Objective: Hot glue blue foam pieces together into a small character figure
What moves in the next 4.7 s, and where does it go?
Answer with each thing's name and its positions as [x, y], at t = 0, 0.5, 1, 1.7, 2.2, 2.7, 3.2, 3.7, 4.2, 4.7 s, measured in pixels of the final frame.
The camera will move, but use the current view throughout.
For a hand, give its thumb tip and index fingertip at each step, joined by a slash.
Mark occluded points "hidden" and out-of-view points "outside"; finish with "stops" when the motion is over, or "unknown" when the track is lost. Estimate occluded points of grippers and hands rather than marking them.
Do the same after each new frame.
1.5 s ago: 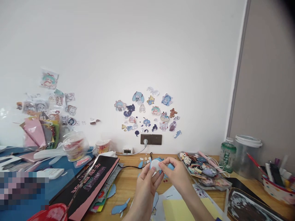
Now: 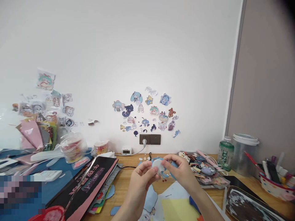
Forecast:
left hand: [159, 166]/[154, 165] [157, 164]/[159, 165] [159, 165]/[159, 166] [159, 166]/[161, 162] [158, 166]/[159, 164] stops

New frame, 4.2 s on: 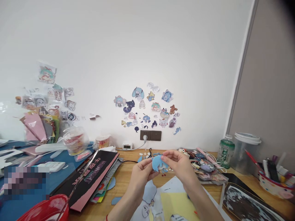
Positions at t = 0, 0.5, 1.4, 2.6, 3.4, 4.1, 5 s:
left hand: [159, 162]/[160, 158] [157, 160]/[159, 158] [155, 159]/[155, 156] [156, 159]/[156, 155] [151, 156]/[155, 156] [155, 157]/[155, 157] [154, 156]/[153, 158]

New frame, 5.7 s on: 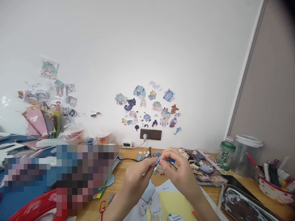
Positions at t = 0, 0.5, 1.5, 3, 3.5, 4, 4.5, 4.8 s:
blue and white foam character head: [156, 161] [156, 160] [152, 155] [154, 156] stops
left hand: [153, 166]/[159, 160] [153, 163]/[156, 159] [153, 153]/[152, 149] [151, 151]/[156, 156] [151, 153]/[158, 155] [151, 155]/[158, 156] [153, 155]/[155, 156] [153, 155]/[154, 154]
right hand: [163, 158]/[163, 164] [176, 148]/[174, 159] [160, 160]/[155, 152] [159, 153]/[158, 149] [160, 151]/[160, 148] [160, 152]/[161, 149] [160, 152]/[161, 152] [160, 152]/[162, 154]

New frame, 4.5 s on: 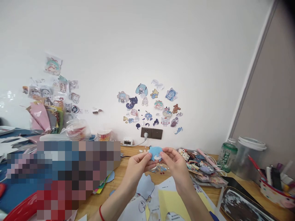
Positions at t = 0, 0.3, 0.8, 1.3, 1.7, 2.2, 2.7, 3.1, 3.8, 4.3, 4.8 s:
left hand: [154, 154]/[156, 154] [154, 153]/[155, 153] [150, 151]/[156, 149] [150, 151]/[156, 148] [153, 153]/[156, 149] [156, 154]/[159, 157] [150, 152]/[155, 153] [148, 152]/[152, 152] [150, 153]/[154, 154] stops
right hand: [161, 151]/[162, 150] [162, 150]/[163, 153] [159, 152]/[162, 156] [160, 151]/[160, 151] [159, 152]/[158, 151] [162, 152]/[158, 152] [159, 157]/[157, 151] [157, 156]/[156, 152] [158, 160]/[158, 157] stops

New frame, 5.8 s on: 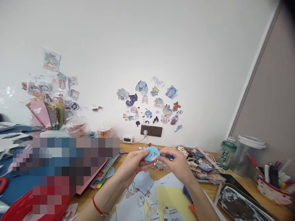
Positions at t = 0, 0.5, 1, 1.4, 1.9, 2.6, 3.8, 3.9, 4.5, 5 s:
left hand: [150, 150]/[155, 153] [150, 150]/[154, 152] [156, 157]/[157, 152] [154, 154]/[157, 152] [149, 150]/[155, 152] stops

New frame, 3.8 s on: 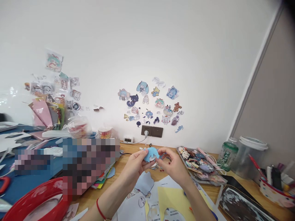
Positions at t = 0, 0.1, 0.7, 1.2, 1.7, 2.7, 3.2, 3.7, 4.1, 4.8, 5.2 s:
right hand: [157, 158]/[157, 155] [158, 156]/[157, 155] [160, 154]/[158, 157] [157, 155]/[158, 160] [158, 153]/[157, 158] [159, 157]/[156, 156] [155, 159]/[156, 150] [156, 158]/[155, 149] [157, 155]/[156, 147] [158, 151]/[157, 157] [159, 151]/[157, 156]

